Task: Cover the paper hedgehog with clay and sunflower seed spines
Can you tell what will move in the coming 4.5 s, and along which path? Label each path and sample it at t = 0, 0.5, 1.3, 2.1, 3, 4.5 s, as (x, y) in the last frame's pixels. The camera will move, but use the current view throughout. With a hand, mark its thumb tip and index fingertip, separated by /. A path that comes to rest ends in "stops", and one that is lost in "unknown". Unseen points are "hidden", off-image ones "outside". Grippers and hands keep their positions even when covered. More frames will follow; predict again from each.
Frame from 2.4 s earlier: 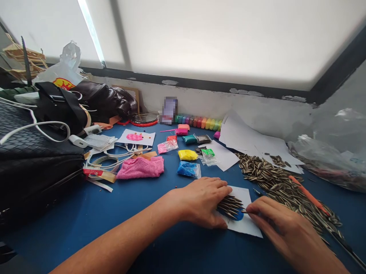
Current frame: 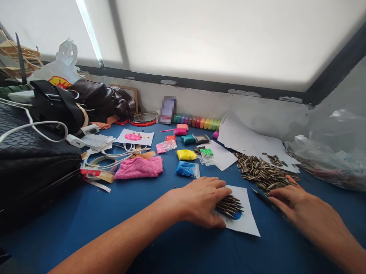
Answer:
sunflower seed: hidden hidden hidden (256, 187) (248, 207) (241, 205)
right hand: (268, 193)/(268, 197) (267, 188)/(264, 189) (273, 187)/(267, 185) (258, 185)/(255, 189) (253, 206)/(249, 210) (244, 203)/(248, 217)

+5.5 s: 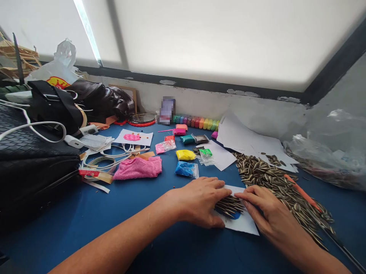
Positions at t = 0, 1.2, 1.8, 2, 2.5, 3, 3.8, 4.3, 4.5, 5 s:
sunflower seed: (236, 197) (234, 197) (234, 197) (234, 197) (234, 196) (237, 195) (243, 202) (242, 210) (241, 212) (239, 211)
right hand: (243, 200)/(234, 199) (235, 195)/(235, 203) (238, 194)/(236, 201) (237, 194)/(235, 202) (237, 192)/(236, 201) (241, 193)/(240, 200) (249, 203)/(248, 209) (247, 213)/(248, 218) (247, 213)/(251, 224) (244, 210)/(247, 221)

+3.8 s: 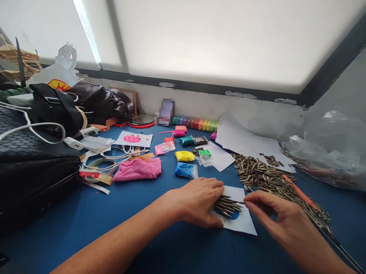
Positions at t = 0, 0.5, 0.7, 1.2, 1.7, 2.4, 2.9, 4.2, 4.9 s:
sunflower seed: (241, 202) (240, 210) (239, 212) (237, 211) (237, 212) hidden hidden hidden hidden
left hand: (224, 228)/(223, 198) (223, 228)/(223, 196) (223, 227)/(223, 196) (223, 228)/(224, 198) (223, 229)/(225, 198) (222, 229)/(224, 198) (222, 225)/(226, 196) stops
right hand: (246, 203)/(246, 209) (244, 213)/(246, 218) (245, 212)/(249, 223) (242, 210)/(244, 221) (240, 211)/(243, 222) (246, 209)/(250, 218) (257, 194)/(255, 195) (251, 206)/(249, 212) (253, 207)/(252, 212)

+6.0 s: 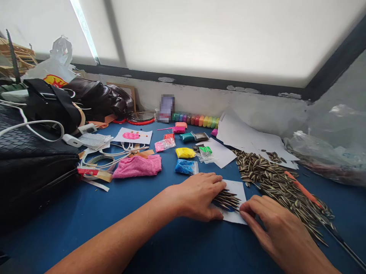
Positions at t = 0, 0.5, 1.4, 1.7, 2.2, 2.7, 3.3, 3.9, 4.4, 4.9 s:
sunflower seed: hidden hidden hidden hidden hidden hidden hidden (256, 188) (248, 196) (243, 216)
right hand: (243, 207)/(244, 218) (242, 205)/(241, 216) (244, 202)/(246, 215) (248, 203)/(251, 213) (252, 186)/(247, 184) (254, 185)/(251, 186) (258, 181)/(252, 177) (258, 186)/(253, 188) (254, 198)/(248, 199) (249, 215)/(244, 221)

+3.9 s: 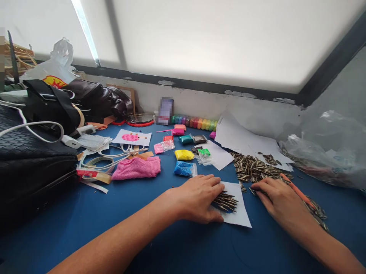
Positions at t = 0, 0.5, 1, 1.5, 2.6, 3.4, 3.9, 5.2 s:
sunflower seed: (252, 190) (244, 198) (240, 218) (235, 212) (230, 211) (230, 211) hidden hidden
left hand: (223, 223)/(224, 195) (222, 224)/(222, 195) (222, 224)/(223, 193) (221, 222)/(222, 191) (222, 222)/(223, 192) (221, 221)/(223, 192) (221, 223)/(225, 188) (202, 181)/(203, 181)
right hand: (254, 188)/(250, 190) (250, 199)/(244, 201) (246, 216)/(241, 222) (245, 211)/(240, 217) (239, 211)/(234, 218) (238, 209)/(237, 223) (247, 208)/(248, 216) (247, 205)/(248, 219)

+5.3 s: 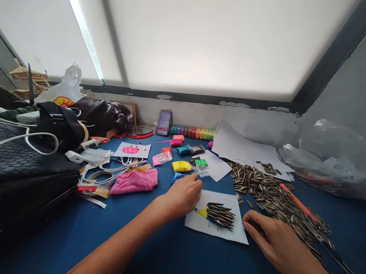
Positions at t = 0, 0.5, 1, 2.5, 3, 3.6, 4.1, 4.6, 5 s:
clear bag of green clay: (202, 165) (202, 165) (202, 165) (202, 165) (203, 164) (222, 192) (234, 215) (234, 213) (249, 201)
left hand: (198, 193)/(199, 193) (185, 172)/(191, 167) (179, 171)/(180, 158) (182, 169)/(186, 157) (202, 170)/(209, 170) (231, 179)/(225, 174) (248, 234)/(236, 210) (237, 214)/(239, 210) (258, 220)/(245, 216)
right hand: (242, 220)/(244, 233) (241, 221)/(244, 232) (241, 223)/(245, 233) (242, 224)/(245, 234) (242, 223)/(245, 234) (250, 212)/(250, 225) (247, 214)/(246, 228) (249, 216)/(246, 228) (245, 215)/(248, 222)

